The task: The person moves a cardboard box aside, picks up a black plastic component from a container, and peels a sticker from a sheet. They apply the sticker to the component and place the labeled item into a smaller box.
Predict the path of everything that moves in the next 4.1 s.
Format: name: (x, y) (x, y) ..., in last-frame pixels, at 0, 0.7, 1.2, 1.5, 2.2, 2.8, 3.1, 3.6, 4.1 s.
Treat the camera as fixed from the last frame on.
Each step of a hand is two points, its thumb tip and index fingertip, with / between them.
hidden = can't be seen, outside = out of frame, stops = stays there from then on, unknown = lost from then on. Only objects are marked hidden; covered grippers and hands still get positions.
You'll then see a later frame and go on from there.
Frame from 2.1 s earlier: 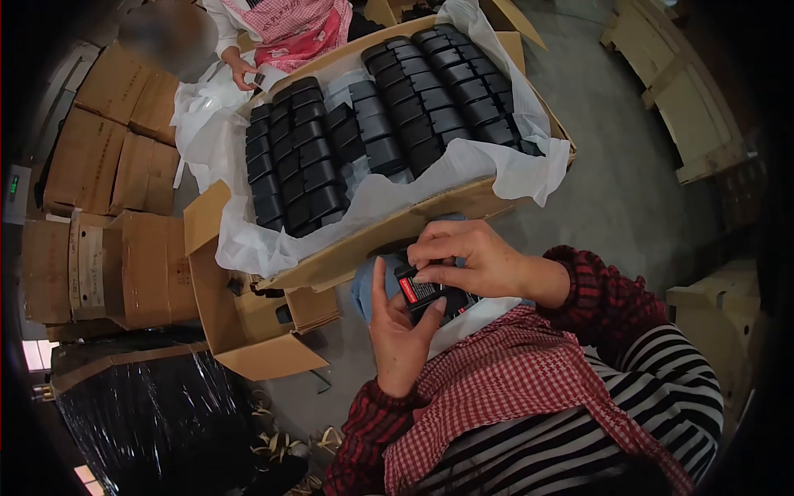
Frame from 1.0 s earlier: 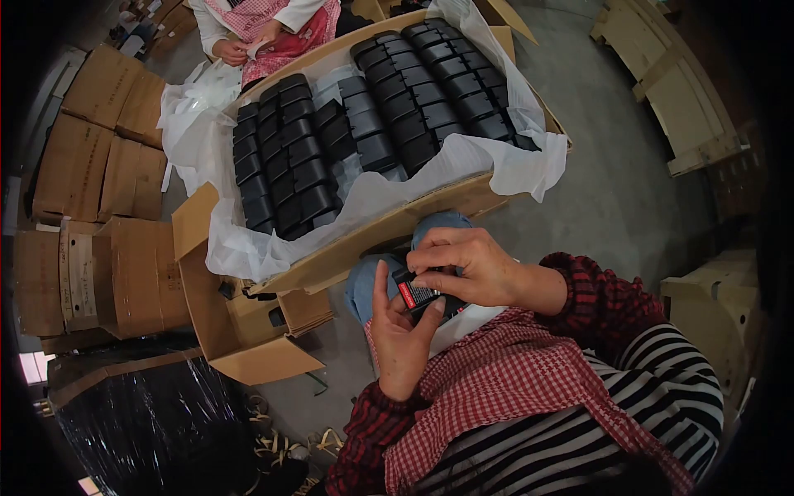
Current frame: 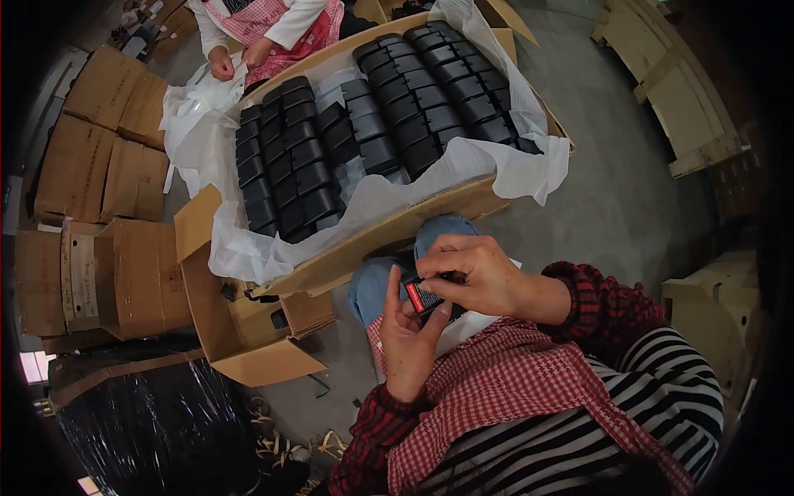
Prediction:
black plastic component: (426, 293) (424, 289) (417, 285) (421, 283) (415, 283) (404, 269) (405, 269) (407, 270) (396, 277)
black and red sticker: (423, 295) (422, 291) (417, 288) (422, 283) (415, 283) (405, 275) (401, 275) (405, 278) (397, 280)
left hand: (445, 305)/(397, 269) (435, 301)/(402, 271) (413, 295)/(393, 270) (409, 292)/(386, 266) (404, 288)/(382, 264) (403, 285)/(381, 261) (396, 282)/(378, 256) (400, 284)/(382, 258) (389, 288)/(367, 261)
right hand: (432, 287)/(422, 271) (434, 285)/(424, 272) (451, 259)/(453, 220) (460, 248)/(453, 230) (446, 278)/(423, 263) (424, 278)/(409, 261) (421, 275)/(406, 250) (425, 280)/(421, 271) (453, 249)/(438, 223)

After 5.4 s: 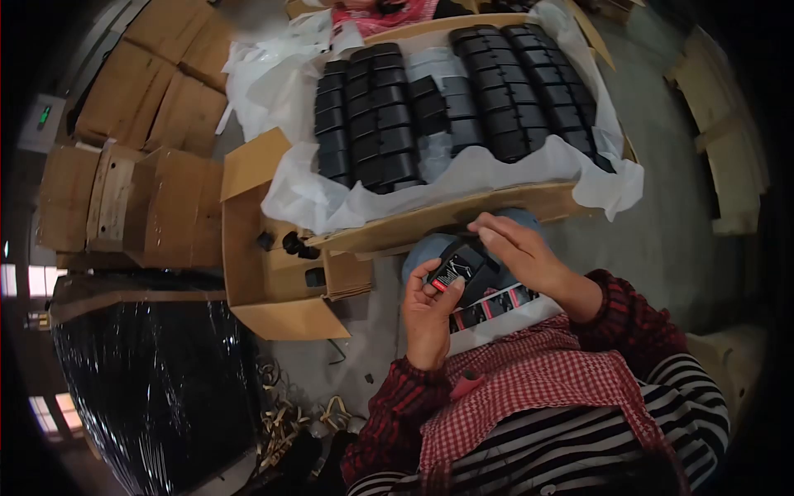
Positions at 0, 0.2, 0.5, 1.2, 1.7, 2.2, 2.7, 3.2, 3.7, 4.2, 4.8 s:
black plastic component: (463, 269) (357, 287) (286, 288) (295, 278) stops
black plastic component: (466, 134) (466, 134) (466, 134) (459, 136) (468, 130) (461, 274) (509, 260) (508, 261) (482, 265) (496, 261) (494, 263)
black and red sticker: (522, 295) (522, 295) (522, 295) (522, 295) (522, 295) (522, 295) (530, 287) (529, 287) (568, 279) (493, 264) (486, 259)
left hand: (450, 280)/(433, 260) (338, 286)/(331, 281) (262, 296)/(271, 292) (370, 273)/(369, 267) (432, 225)/(406, 191) (480, 277)/(460, 260) (527, 294)/(525, 277) (523, 294)/(523, 284) (499, 286)/(501, 268) (496, 276)/(484, 245) (495, 279)/(489, 254)
right hand: (491, 232)/(477, 232) (498, 237)/(486, 237) (545, 123)/(543, 124) (471, 150)/(447, 128) (475, 148)/(469, 93) (557, 268)/(558, 253) (543, 299)/(546, 276) (543, 293)/(540, 286) (572, 287)/(571, 283) (519, 252)/(516, 240) (511, 247)/(509, 241)

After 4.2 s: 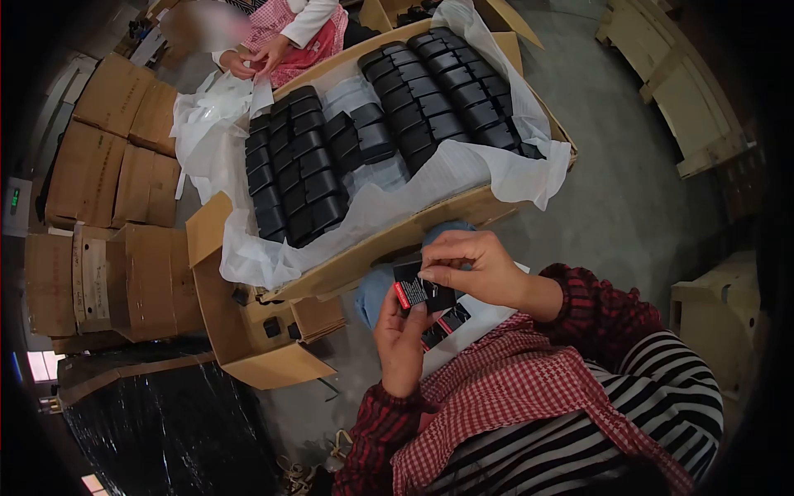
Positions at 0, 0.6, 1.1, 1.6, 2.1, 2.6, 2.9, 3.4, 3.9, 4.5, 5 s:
black plastic component: (423, 285) (420, 289) (421, 288) (421, 290) (417, 291) (401, 287) (397, 296) (255, 322) (246, 312) stops
black plastic component: (376, 139) (376, 139) (376, 139) (376, 139) (376, 139) (376, 139) (376, 139) (369, 138) (380, 246) (401, 294) (443, 280)
black and red sticker: (416, 291) (407, 288) (408, 288) (409, 289) (409, 289) (393, 293) (385, 303) (244, 324) hidden hidden hidden
black and red sticker: (451, 318) (451, 318) (451, 318) (451, 318) (451, 318) (451, 318) (451, 318) (451, 318) (451, 318) (451, 318) (459, 301)
left hand: (418, 303)/(405, 274) (414, 308)/(405, 284) (416, 307)/(406, 284) (416, 307)/(407, 284) (409, 301)/(406, 288) (387, 299)/(391, 294) (389, 302)/(388, 292) (237, 333)/(243, 327) (390, 294)/(360, 252) (405, 302)/(391, 293) (456, 309)/(455, 300)
right hand: (430, 278)/(425, 266) (420, 275)/(418, 268) (422, 274)/(420, 267) (424, 276)/(422, 267) (421, 276)/(419, 265) (444, 235)/(447, 207) (395, 289)/(387, 261) (383, 150)/(360, 119) (395, 250)/(349, 203) (472, 319)/(460, 298) (475, 306)/(466, 289)

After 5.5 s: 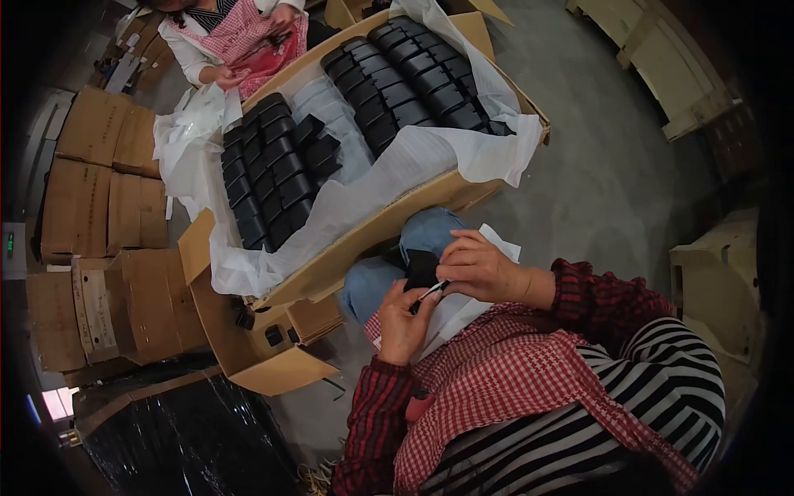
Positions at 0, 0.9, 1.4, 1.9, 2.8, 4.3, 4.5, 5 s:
black plastic component: (422, 269) (418, 270) (407, 276) (383, 286) stops
black and red sticker: (437, 288) (434, 283) (464, 278) (380, 290) (374, 284) stops
left hand: (437, 297)/(430, 292) (430, 293)/(426, 297) (414, 296)/(412, 289) (386, 302)/(361, 275) (386, 301)/(372, 284) stops
right hand: (449, 291)/(440, 276) (443, 283)/(436, 272) (468, 287)/(467, 283) (390, 274)/(378, 255) (377, 272)/(371, 254) stops

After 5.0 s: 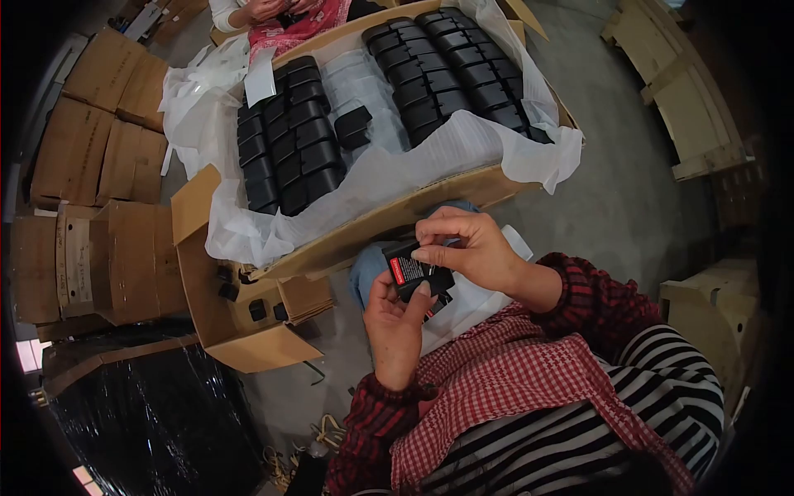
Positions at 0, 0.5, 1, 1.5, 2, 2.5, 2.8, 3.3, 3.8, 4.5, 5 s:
black plastic component: (418, 269) (419, 270) (421, 271) (417, 274) (408, 277) (257, 323) (237, 304) hidden hidden hidden hidden
black plastic component: (354, 128) (354, 128) (354, 128) (354, 128) (354, 128) (354, 128) (352, 128) (425, 271) (398, 302) (432, 278) (430, 275)
black and red sticker: (412, 267) (411, 268) (412, 268) (409, 269) (396, 277) (249, 323) hidden hidden hidden hidden hidden
left hand: (424, 285)/(408, 267) (424, 285)/(407, 267) (425, 285)/(409, 267) (412, 280)/(407, 269) (385, 282)/(390, 281) (232, 327)/(245, 317) (227, 317)/(228, 312) (405, 274)/(414, 242) (394, 306)/(394, 291) (449, 302)/(441, 295) (448, 301)/(441, 295)
right hand: (420, 258)/(415, 241) (419, 261)/(415, 244) (420, 260)/(416, 242) (418, 262)/(412, 242) (422, 256)/(417, 220) (346, 131)/(326, 86) (373, 140)/(344, 106) (469, 268)/(416, 251) (450, 292)/(441, 262) (467, 304)/(457, 280) (461, 293)/(454, 278)

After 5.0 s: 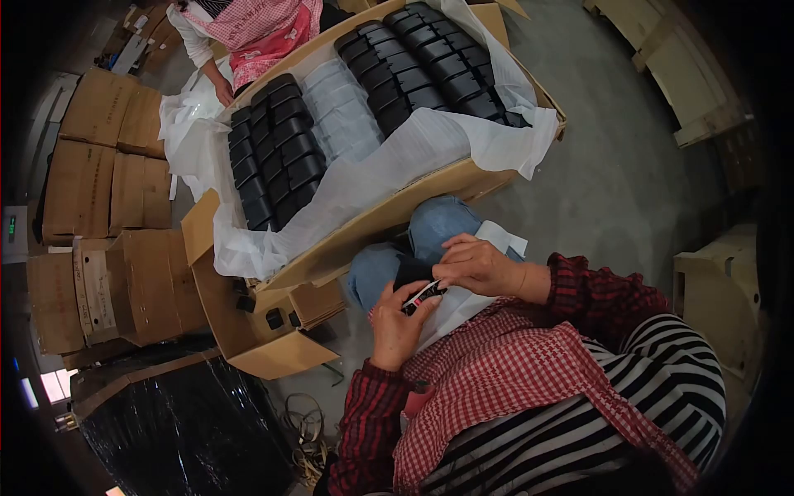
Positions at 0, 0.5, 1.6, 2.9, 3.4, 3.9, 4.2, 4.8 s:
black plastic component: (413, 274) (413, 278) (383, 284) stops
black and red sticker: (428, 291) (432, 285) (375, 287) stops
left hand: (432, 298)/(426, 293) (431, 295)/(424, 291) (377, 305)/(366, 281) stops
right hand: (444, 290)/(435, 275) (441, 284)/(436, 273) (390, 278)/(378, 261) stops

